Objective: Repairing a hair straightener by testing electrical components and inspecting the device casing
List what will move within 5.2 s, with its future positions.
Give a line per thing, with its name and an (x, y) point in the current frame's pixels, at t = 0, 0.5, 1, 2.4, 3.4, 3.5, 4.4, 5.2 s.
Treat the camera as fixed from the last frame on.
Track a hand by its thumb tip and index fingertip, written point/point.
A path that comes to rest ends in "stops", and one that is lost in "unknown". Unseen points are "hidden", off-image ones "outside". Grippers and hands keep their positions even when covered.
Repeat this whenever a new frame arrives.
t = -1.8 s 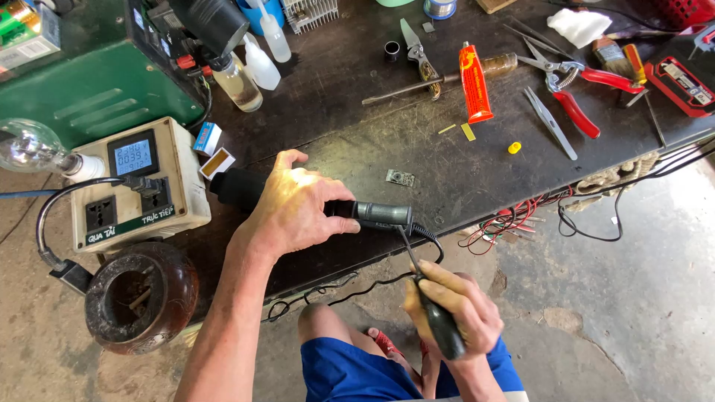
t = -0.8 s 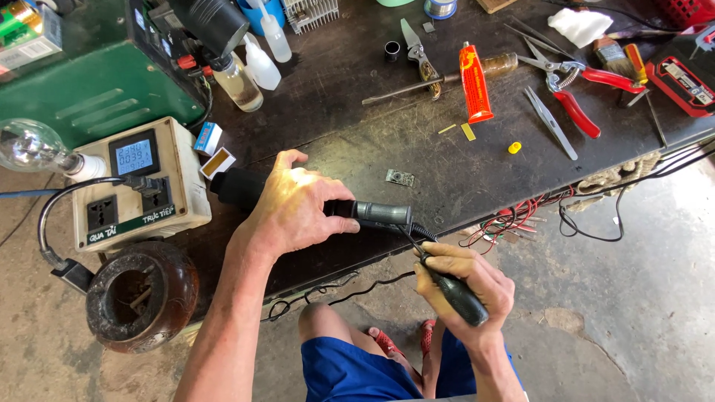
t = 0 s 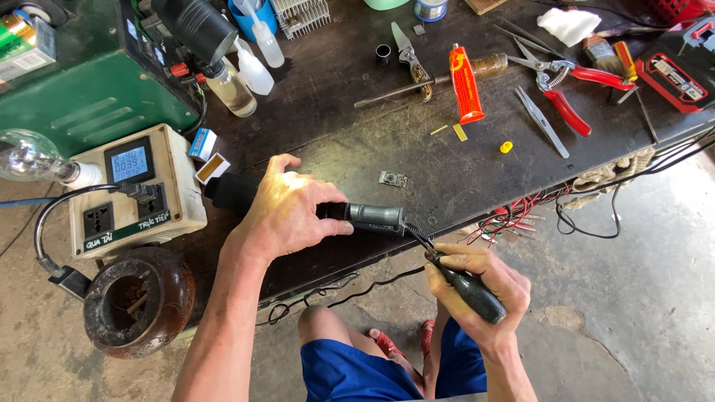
black-handled screwdriver: (452, 278) (436, 299) (462, 276) (467, 214) (466, 221) (466, 220) (471, 212) (475, 228)
right hand: (430, 266)/(443, 266) (415, 275)/(426, 284) (436, 278)/(446, 268) (444, 211)/(459, 207) (445, 214)/(458, 216) (446, 214)/(460, 215) (450, 206)/(464, 207) (452, 217)/(467, 220)

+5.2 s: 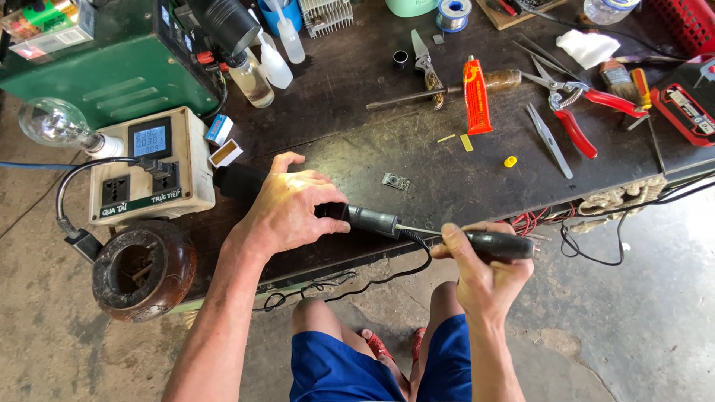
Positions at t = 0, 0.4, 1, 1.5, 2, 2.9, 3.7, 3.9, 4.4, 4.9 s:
black hair straightener: (307, 203) (308, 202) (310, 199) (329, 174) stops
black-handled screwdriver: (467, 238) (461, 252) (483, 274) (528, 327) (545, 330) (551, 330) (608, 233) (601, 231) (595, 243) (665, 280)
left hand: (351, 228)/(342, 203) (347, 227)/(342, 205) (349, 224)/(343, 204) (342, 202)/(351, 183) (330, 194)/(353, 170) (469, 318)/(471, 314) (604, 204)/(597, 201) (593, 203)/(584, 204) (591, 207)/(585, 210) (638, 220)/(631, 200)
right hand: (445, 224)/(460, 229) (437, 239)/(455, 249) (460, 263)/(476, 268) (528, 316)/(526, 325) (548, 333)/(552, 327) (615, 358)/(556, 321) (598, 245)/(617, 229) (585, 244)/(610, 226) (593, 255)/(597, 236) (648, 296)/(674, 276)

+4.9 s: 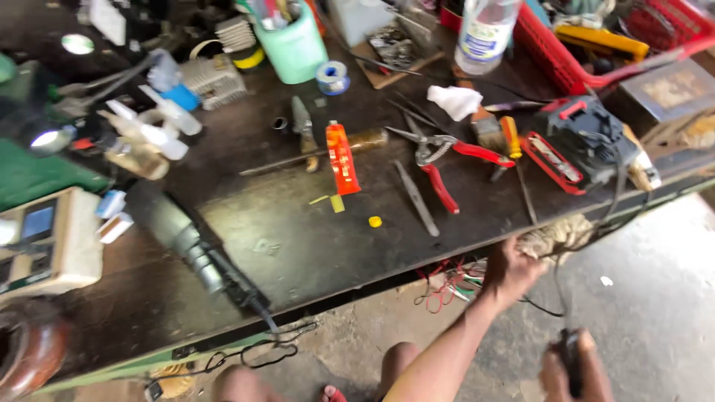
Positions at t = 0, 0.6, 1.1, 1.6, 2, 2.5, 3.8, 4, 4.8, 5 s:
black hair straightener: (197, 246) (197, 246) (197, 246) (196, 248) (176, 304) (175, 309) (157, 287) stops
black-handled screwdriver: (569, 335) (404, 186) stops
small rectangular button panel: (267, 247) (267, 247) (267, 247) (267, 247) (267, 247) (267, 247) (265, 244) (261, 245) (216, 321) (232, 325)
left hand: (546, 264)/(544, 241) outside/(334, 383) (161, 338)/(156, 310) (216, 268)/(199, 251) (206, 303)/(183, 293) (196, 307)/(174, 294) (159, 314)/(126, 274) (158, 353)/(119, 317) (221, 344)/(226, 339) (227, 344)/(230, 337)
right hand: (549, 355)/(577, 330) (402, 198)/(413, 181) (280, 283)/(279, 275) (243, 317)/(271, 270) (270, 269)/(278, 247) (292, 260)/(289, 252) (273, 254)/(275, 236) (270, 255)/(269, 239) (231, 343)/(224, 337) (232, 381)/(221, 345)

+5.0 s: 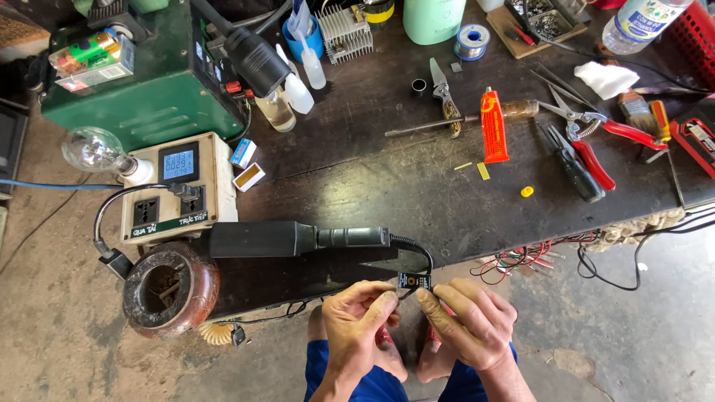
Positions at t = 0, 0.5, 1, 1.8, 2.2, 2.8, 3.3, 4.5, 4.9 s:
small rectangular button panel: (414, 280) (409, 283) (401, 275) (398, 276) (399, 276) (400, 265) hidden hidden hidden
left hand: (393, 298)/(395, 292) (393, 291)/(395, 292) (386, 284)/(391, 288) (385, 284)/(388, 289) (386, 284)/(388, 290) (375, 281)/(383, 280) (334, 280)/(334, 271) (354, 268)/(350, 250) (352, 267)/(349, 250)
right hand: (444, 330)/(421, 297) (439, 334)/(415, 299) (410, 289)/(419, 265) (399, 291)/(408, 265) (401, 288)/(410, 270) (402, 275)/(410, 260) (378, 250)/(379, 237) stops

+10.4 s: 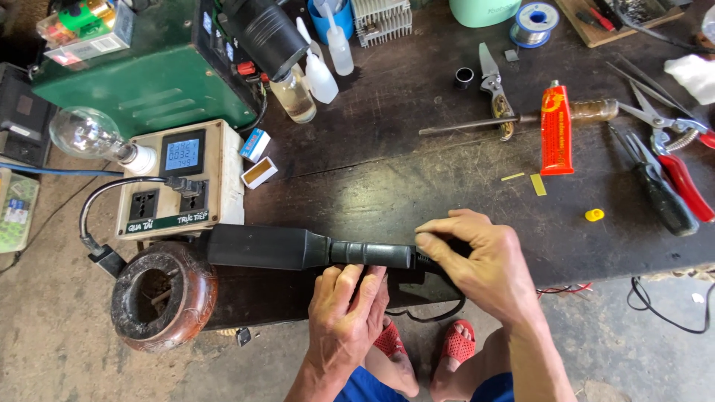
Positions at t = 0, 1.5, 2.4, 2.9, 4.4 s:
black hair straightener: (311, 250) (311, 250) (299, 246) (301, 244) (352, 267)
left hand: (383, 274)/(381, 261) (392, 279)/(382, 264) (365, 275)/(357, 269) (360, 278)/(356, 269) (415, 314)/(412, 288)
right hand: (423, 242)/(418, 234) (412, 254)/(406, 244) (390, 258)/(385, 246) (387, 266)/(382, 248) (437, 323)/(426, 305)

